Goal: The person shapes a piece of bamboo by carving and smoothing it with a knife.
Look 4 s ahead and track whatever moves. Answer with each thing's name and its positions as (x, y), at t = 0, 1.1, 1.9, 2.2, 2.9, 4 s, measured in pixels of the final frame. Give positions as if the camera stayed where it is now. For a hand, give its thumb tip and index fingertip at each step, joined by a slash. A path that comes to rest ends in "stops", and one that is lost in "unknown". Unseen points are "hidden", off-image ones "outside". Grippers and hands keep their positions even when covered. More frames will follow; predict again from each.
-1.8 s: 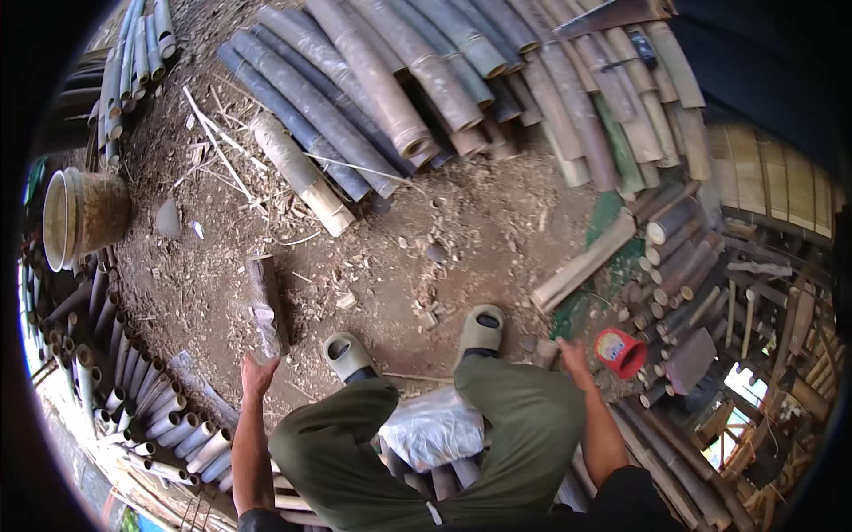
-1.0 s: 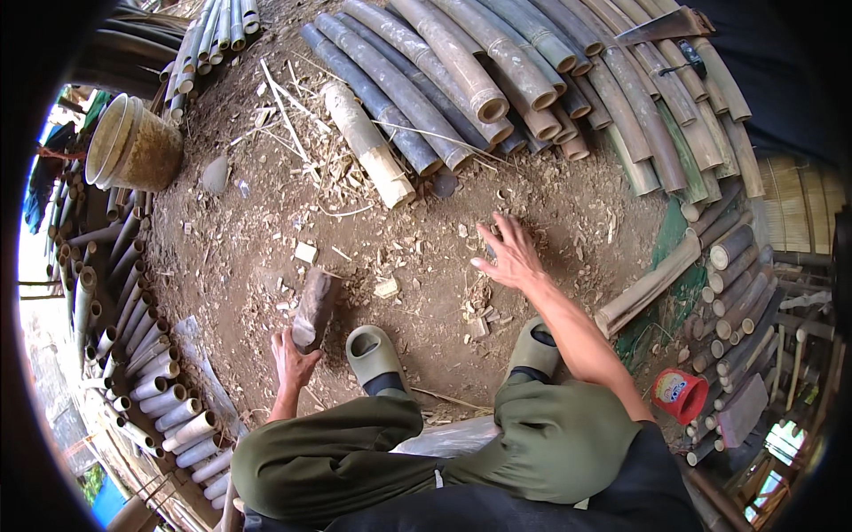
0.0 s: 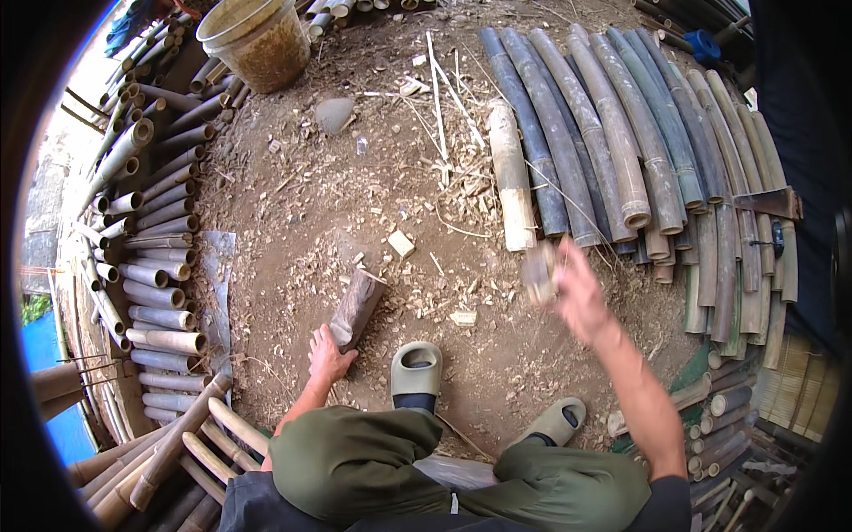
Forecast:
short notched wooden block: (355, 310) (457, 314) (530, 299) stops
pale bamboo piece with a hole: (672, 399) (672, 399) (668, 397) (665, 413) (674, 417) (674, 417)
left hand: (354, 356)/(325, 327) (413, 331)/(428, 289) (423, 292)/(435, 246) (341, 232)/(340, 207) (417, 269)/(423, 245) (439, 239)/(439, 223)
right hand: (554, 271)/(556, 245) (592, 397)/(582, 396) (618, 391)/(642, 412) (628, 432)/(644, 422) (566, 481)/(589, 490) outside

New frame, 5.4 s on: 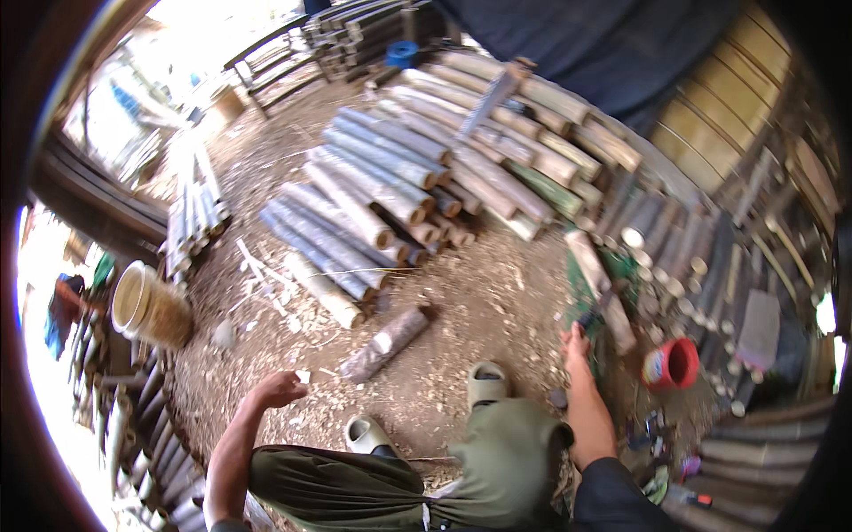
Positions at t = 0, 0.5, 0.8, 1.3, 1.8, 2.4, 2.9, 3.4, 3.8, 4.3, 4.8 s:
short notched wooden block: (386, 343) (386, 343) (386, 343) (389, 367) (396, 377) (402, 365) (421, 376) (402, 376) (383, 377) stops
dark gray bamboo pole: (328, 243) (328, 243) (328, 243) (319, 240) (295, 272) (326, 328) (384, 404) (349, 420) (311, 420) (322, 413) (321, 414)
long knife with dark handle: (594, 311) (578, 307) (578, 307) (578, 307) (578, 307) (578, 307) (578, 307) (578, 307) (576, 322) (564, 296) (376, 366)
left hand: (306, 393)/(298, 384) (355, 320)/(340, 333) (355, 322)/(330, 324) (386, 279)/(375, 302) (302, 310)/(333, 295) (333, 455)/(312, 437) (317, 485)/(309, 466) (370, 427)/(365, 402) (323, 435)/(322, 409) (360, 430)/(355, 404) (359, 427)/(349, 411)
right hand: (574, 320)/(568, 328) (609, 402)/(632, 384) (553, 402)/(569, 370) (421, 391)/(419, 356) (428, 408)/(431, 367) (427, 400)/(439, 366) (436, 350)/(447, 346) (432, 412)/(438, 382) (556, 329)/(573, 343) (555, 325)/(558, 320) (426, 386)/(426, 368)

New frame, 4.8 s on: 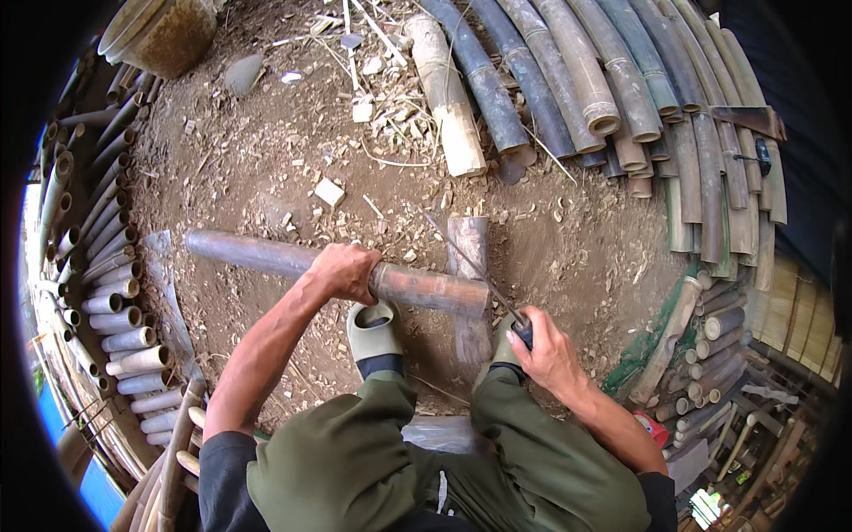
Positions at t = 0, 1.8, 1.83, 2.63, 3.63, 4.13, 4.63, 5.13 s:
long knife with dark handle: (479, 273) (483, 272) (479, 274) (455, 286) (462, 250) (481, 275) (461, 253) (465, 273)
left hand: (372, 303)/(367, 270) (372, 280)/(374, 266) (370, 280)/(373, 266) (366, 302)/(367, 275) (368, 286)/(371, 267) (344, 307)/(359, 264) (348, 303)/(355, 265) (351, 286)/(354, 265)
right hand: (513, 335)/(526, 312) (508, 316)/(521, 306) (505, 317)/(518, 306) (500, 333)/(517, 313) (497, 326)/(513, 306) (510, 321)/(522, 302) stops

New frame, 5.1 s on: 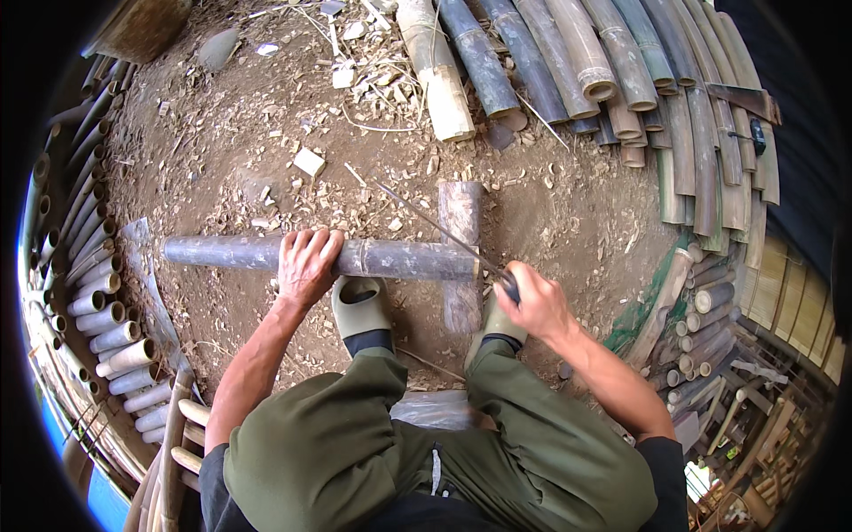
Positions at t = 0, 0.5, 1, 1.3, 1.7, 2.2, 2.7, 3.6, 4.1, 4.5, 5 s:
dark gray bamboo pole: (321, 255) (322, 237) (322, 235) (323, 237) (322, 237) (322, 239) (323, 239) (326, 236) (323, 235) (323, 229) (326, 238)
long knife with dark handle: (453, 239) (468, 235) (453, 199) (465, 226) (462, 222) (465, 232) (453, 223) (465, 245) (479, 234) (486, 237) (452, 249)
left hand: (333, 259)/(336, 236) (320, 253)/(334, 221) (321, 248)/(326, 224) (324, 248)/(328, 226) (322, 242)/(327, 220) (320, 234)/(326, 217) (315, 257)/(325, 228) (323, 239)/(328, 215) (322, 233)/(328, 214) (318, 246)/(326, 207) (322, 253)/(329, 222)
right hand: (498, 288)/(513, 272) (502, 297)/(514, 275) (494, 299)/(508, 277) (497, 298)/(512, 283) (497, 299)/(512, 283) (497, 298)/(510, 277) (499, 307)/(513, 284) (507, 297)/(521, 285) (508, 291)/(523, 280) (515, 293)/(526, 280) (501, 291)/(515, 269)

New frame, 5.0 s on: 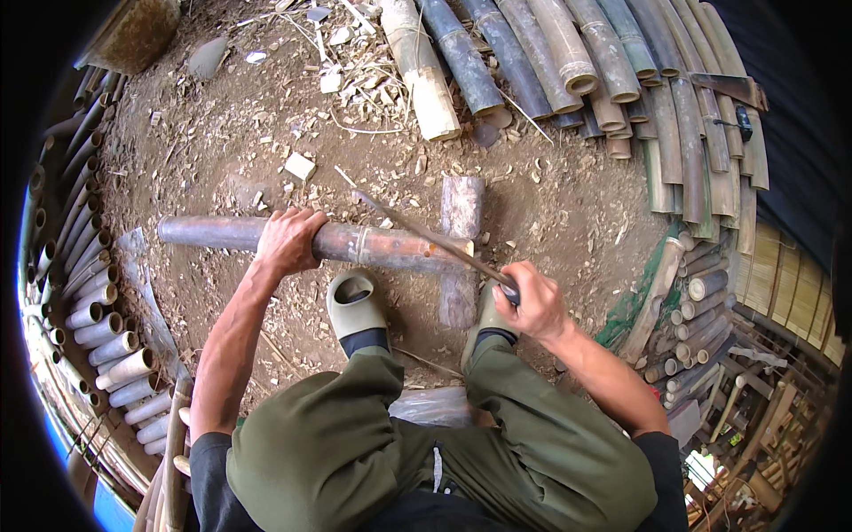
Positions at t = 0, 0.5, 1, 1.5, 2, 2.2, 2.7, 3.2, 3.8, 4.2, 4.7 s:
dark gray bamboo pole: (317, 239) (313, 242) (127, 151) (286, 248) (314, 240) (311, 244) stops
long knife with dark handle: (442, 245) (468, 237) (504, 207) (519, 221) (474, 250) (441, 233) (443, 244) (462, 246) (474, 272) (467, 244) (449, 222)
left hand: (314, 255)/(320, 224) (313, 259)/(321, 226) (101, 79)/(99, 78) (217, 218)/(221, 235) (345, 271)/(352, 222) (342, 267)/(347, 239) (349, 256)/(351, 238) (348, 252)/(353, 233) (346, 252)/(352, 229) (340, 275)/(350, 232) (341, 274)/(345, 243)
right hand: (492, 284)/(505, 261) (505, 276)/(513, 264) (469, 272)/(497, 261) (507, 293)/(520, 282) (507, 305)/(518, 285) (491, 306)/(505, 282) (493, 295)/(505, 276) (495, 290)/(508, 277) (489, 299)/(500, 280) (496, 290)/(507, 275) (489, 295)/(503, 276)

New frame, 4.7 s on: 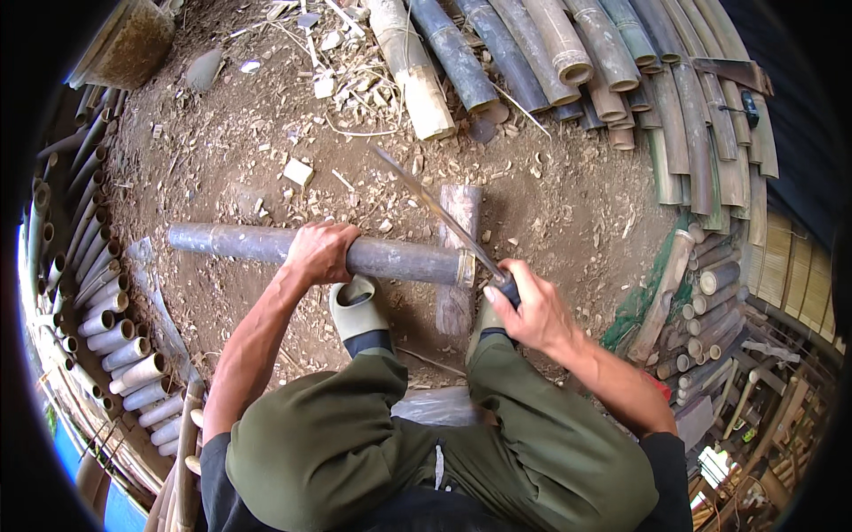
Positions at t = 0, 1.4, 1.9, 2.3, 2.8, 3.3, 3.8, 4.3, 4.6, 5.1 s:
long knife with dark handle: (450, 222) (466, 247) (452, 240) (463, 240) (467, 235) (472, 235) (465, 238) (453, 198) (463, 229) (473, 238)
left hand: (346, 276)/(350, 244) (348, 257)/(355, 227) (345, 270)/(344, 241) (347, 260)/(346, 235) (343, 248)/(347, 226) (339, 268)/(348, 230) (339, 256)/(343, 229) (338, 252)/(342, 230) (338, 247)/(343, 227) (334, 262)/(340, 226)

